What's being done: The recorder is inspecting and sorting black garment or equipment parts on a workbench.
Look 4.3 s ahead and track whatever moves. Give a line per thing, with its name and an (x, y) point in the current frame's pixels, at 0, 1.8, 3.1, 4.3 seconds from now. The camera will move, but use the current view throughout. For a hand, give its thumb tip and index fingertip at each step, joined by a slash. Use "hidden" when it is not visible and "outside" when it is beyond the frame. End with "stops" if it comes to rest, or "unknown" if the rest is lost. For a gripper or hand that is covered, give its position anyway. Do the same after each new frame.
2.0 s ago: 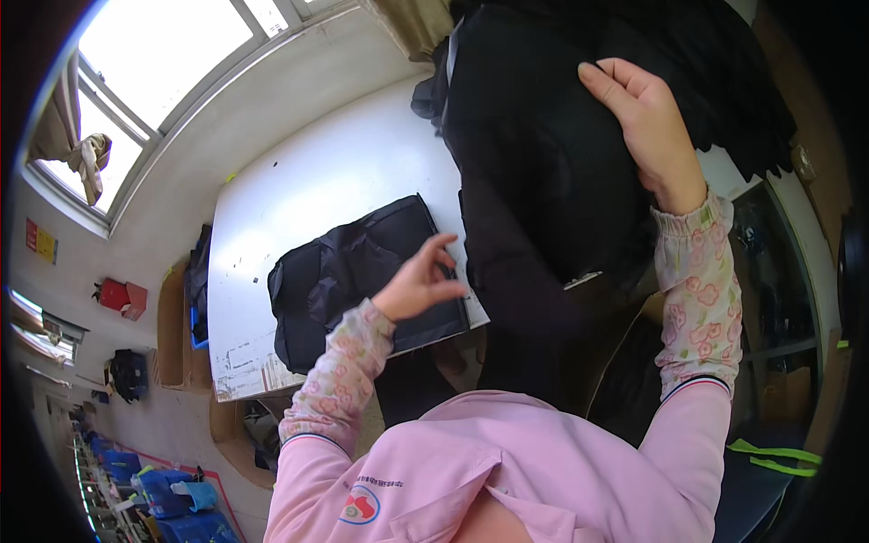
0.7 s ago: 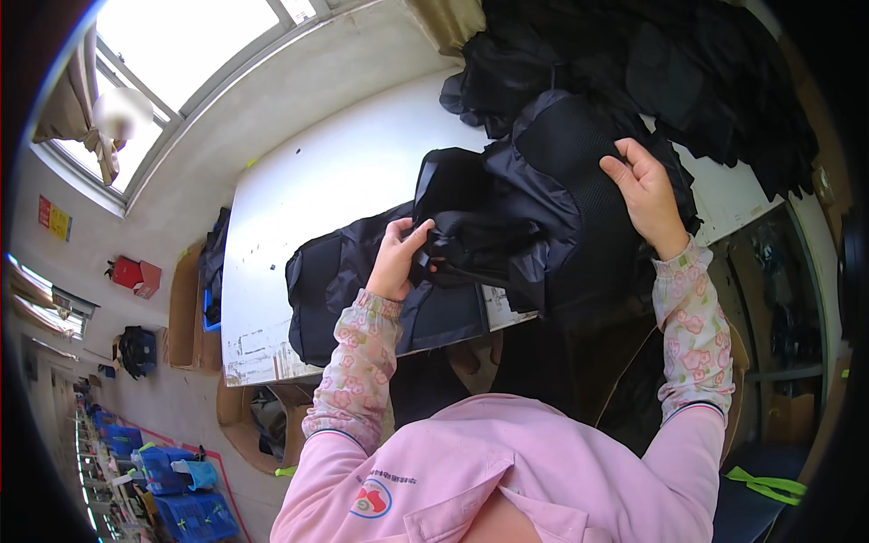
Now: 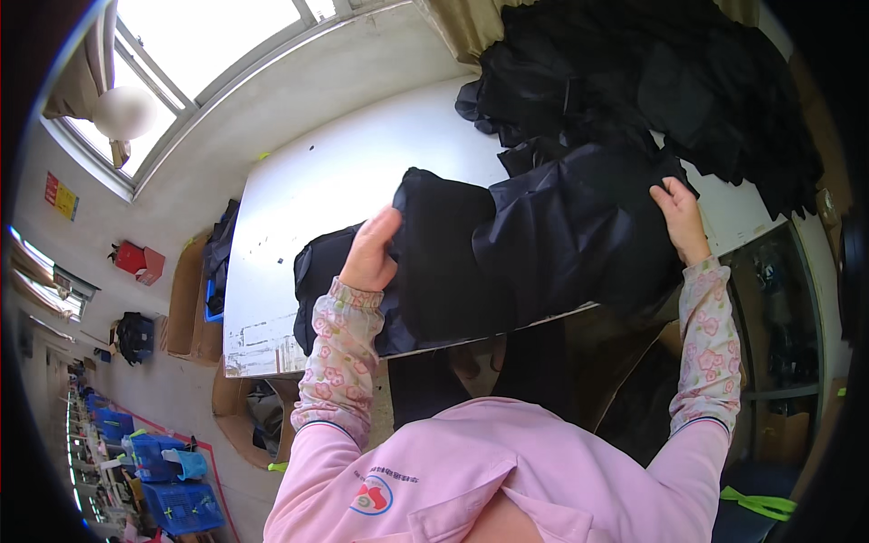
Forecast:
black fabric panel with mesh ends: (530, 251) (541, 241) (522, 188) (398, 274)
left hand: (388, 213)/(418, 200) (452, 231)/(457, 213) (357, 252)/(364, 253) (316, 298)/(314, 297)
right hand: (651, 189)/(655, 199) (445, 25)/(456, 38) outside (473, 268)/(482, 250)

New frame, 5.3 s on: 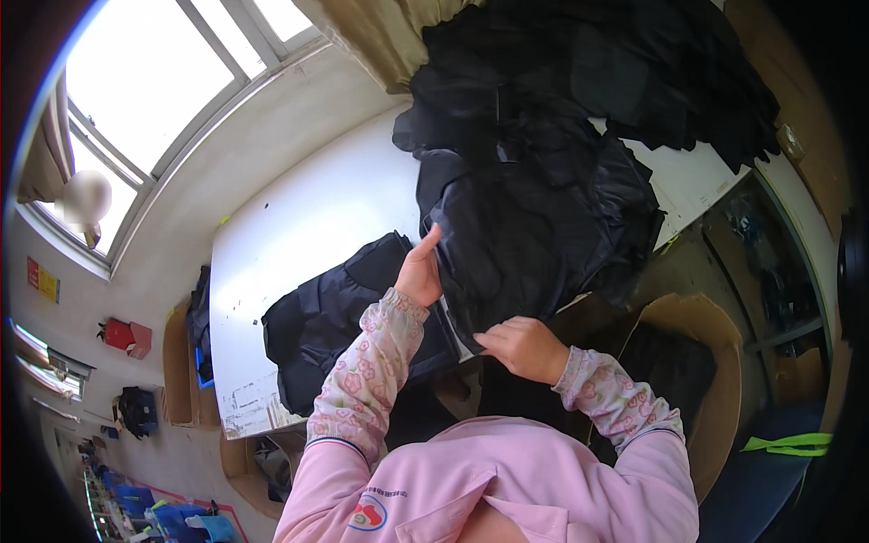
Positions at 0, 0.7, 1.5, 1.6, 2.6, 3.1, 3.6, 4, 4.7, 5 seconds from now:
black fabric panel with mesh ends: (502, 244) (510, 243) (510, 291) (506, 292) (454, 284) (433, 309) (471, 299) (484, 207) (453, 332) (455, 288)
left hand: (439, 232)/(458, 223) (454, 244)/(422, 189) (433, 343)/(467, 293) (441, 373)/(483, 307) (388, 227)/(407, 207) (390, 206)/(401, 222) (361, 208)/(351, 180) (452, 367)/(465, 324) (377, 318)/(420, 294) (333, 274)/(352, 257)
right hand: (490, 352)/(486, 339) (536, 226)/(522, 184) (570, 172)/(561, 147) (566, 164)/(561, 142) (527, 257)/(534, 196) (508, 283)/(513, 230) (513, 235)/(545, 229) outside/(485, 27) (540, 199)/(557, 203) (588, 159)/(590, 179)

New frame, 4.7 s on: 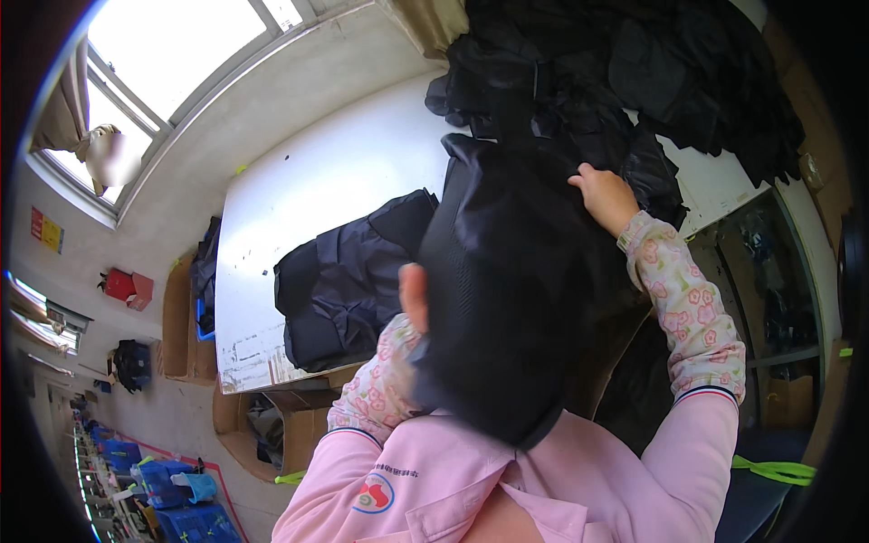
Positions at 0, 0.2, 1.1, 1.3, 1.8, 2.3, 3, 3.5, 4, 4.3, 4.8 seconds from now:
black fabric panel with mesh ends: (509, 278) (518, 233) (418, 221) (394, 208) (369, 275) (382, 265) stops
black fabric panel with mesh ends: hidden hidden hidden (516, 245) (516, 245) (516, 245) (516, 245) (549, 218) (511, 207) (491, 220) (489, 266)
left hand: (413, 266)/(461, 247) (370, 219)/(389, 205) (410, 232)/(407, 223) (332, 275)/(327, 263) (294, 304)/(268, 282) (460, 339)/(456, 292) (485, 317)/(486, 289) (478, 285)/(461, 223) (439, 280)/(482, 235) (433, 210)/(450, 186) (474, 239)/(486, 234)
right hand: (580, 177)/(594, 184) (631, 148)/(630, 167) (313, 46)/(345, 23) (352, 6)/(344, 11) (437, 268)/(447, 233) (519, 218)/(527, 198) (563, 253)/(564, 216) (587, 214)/(582, 198) (551, 115)/(548, 102) (514, 241)/(534, 175) (501, 280)/(497, 252)

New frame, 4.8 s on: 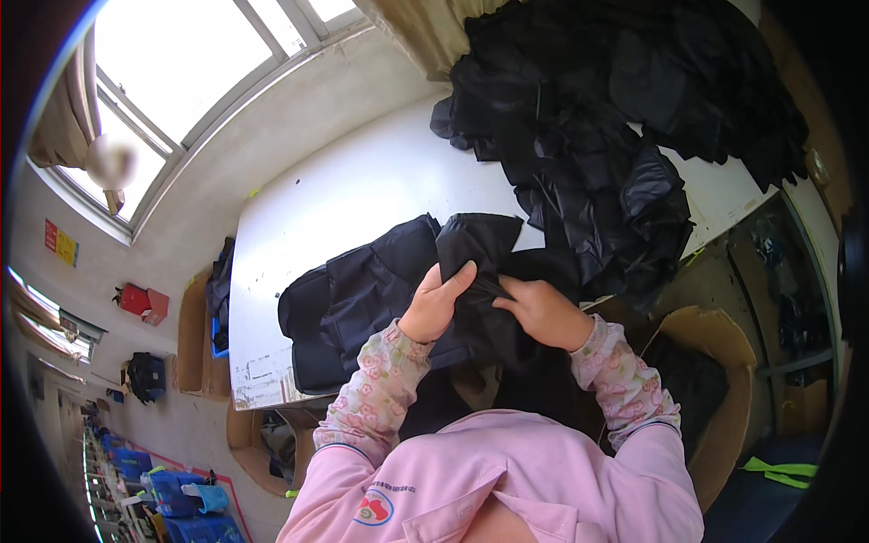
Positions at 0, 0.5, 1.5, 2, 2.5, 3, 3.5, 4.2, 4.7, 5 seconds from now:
black fabric panel with mesh ends: (489, 292) (563, 326) (510, 294) (541, 244) (519, 182) (508, 276) (506, 227) (375, 252) (377, 303) (361, 305)
left hand: (470, 266)/(483, 261) (492, 393)/(530, 362) (402, 217)/(411, 209) (462, 267)/(461, 245) (500, 284)/(513, 265) (410, 253)/(456, 244) (364, 223)/(375, 221) (277, 298)/(282, 284) (362, 304)/(347, 285) (462, 361)/(457, 316)
right hand: (499, 306)/(496, 277) (568, 201)/(571, 189) (577, 225)/(573, 214) (563, 142)/(561, 143) (601, 79)/(579, 88) (596, 211)/(606, 212) (625, 167)/(615, 158) (351, 135)/(363, 97) (448, 296)/(459, 264) (426, 267)/(443, 250)

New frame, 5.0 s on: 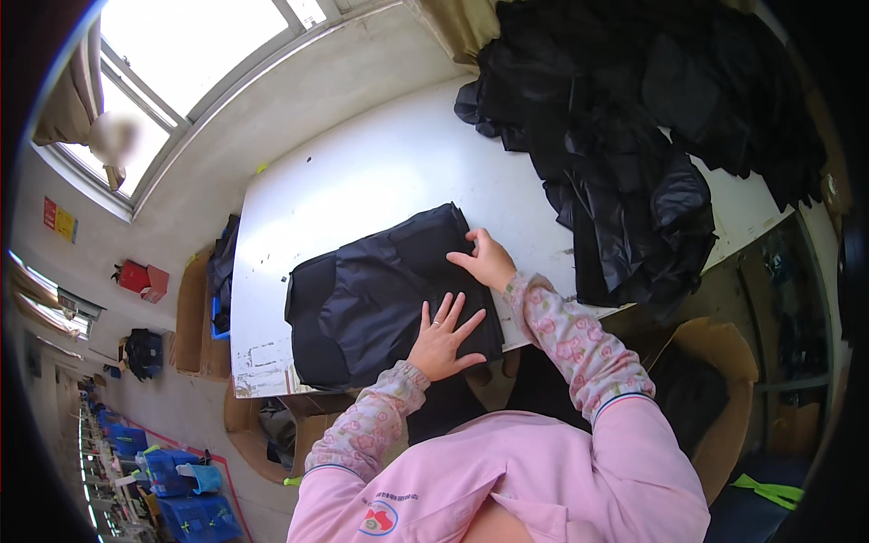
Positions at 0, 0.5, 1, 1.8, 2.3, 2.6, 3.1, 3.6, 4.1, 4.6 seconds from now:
black fabric panel with mesh ends: (659, 217) (659, 217) (659, 217) (555, 264) (560, 262) (523, 284) (608, 304) (543, 287) (555, 283) (565, 297)
left hand: (485, 359)/(484, 312) (487, 358)/(487, 312) (482, 359)/(481, 313) (515, 267)/(514, 237) (452, 272)/(476, 251) (483, 253)/(490, 227) (513, 390)/(542, 364) (500, 274)/(524, 268) (543, 227)/(573, 227) (493, 199)/(510, 193)
right hand: (454, 258)/(472, 240) (453, 219)/(459, 195) (618, 156)/(635, 138) (567, 303)/(567, 280) (590, 278)/(576, 254) (528, 377)/(518, 334) (698, 201)/(698, 190) (613, 285)/(605, 250) (585, 274)/(591, 233) (595, 277)/(606, 254)

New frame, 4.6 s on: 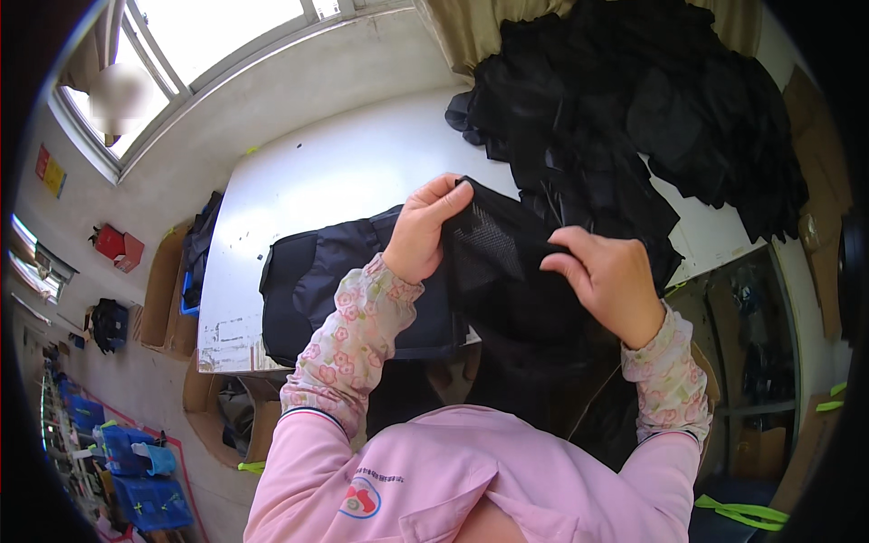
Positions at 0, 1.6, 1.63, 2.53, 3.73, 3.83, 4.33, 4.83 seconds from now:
black fabric panel with mesh ends: (523, 285) (543, 309) (536, 307) (376, 261) (356, 280) (358, 282) (367, 278) (367, 278)
left hand: (463, 189)/(479, 186) (444, 269)/(494, 285) (439, 264)/(480, 273) (453, 252)/(468, 256) (436, 349)/(437, 305) (438, 351)/(440, 306) unknown
right hand: (550, 263)/(562, 242) (616, 245)/(625, 244) (625, 242)/(633, 241) (241, 60)/(281, 43) (419, 257)/(437, 253) (416, 239)/(434, 237) (543, 181)/(550, 170) (631, 205)/(633, 201)

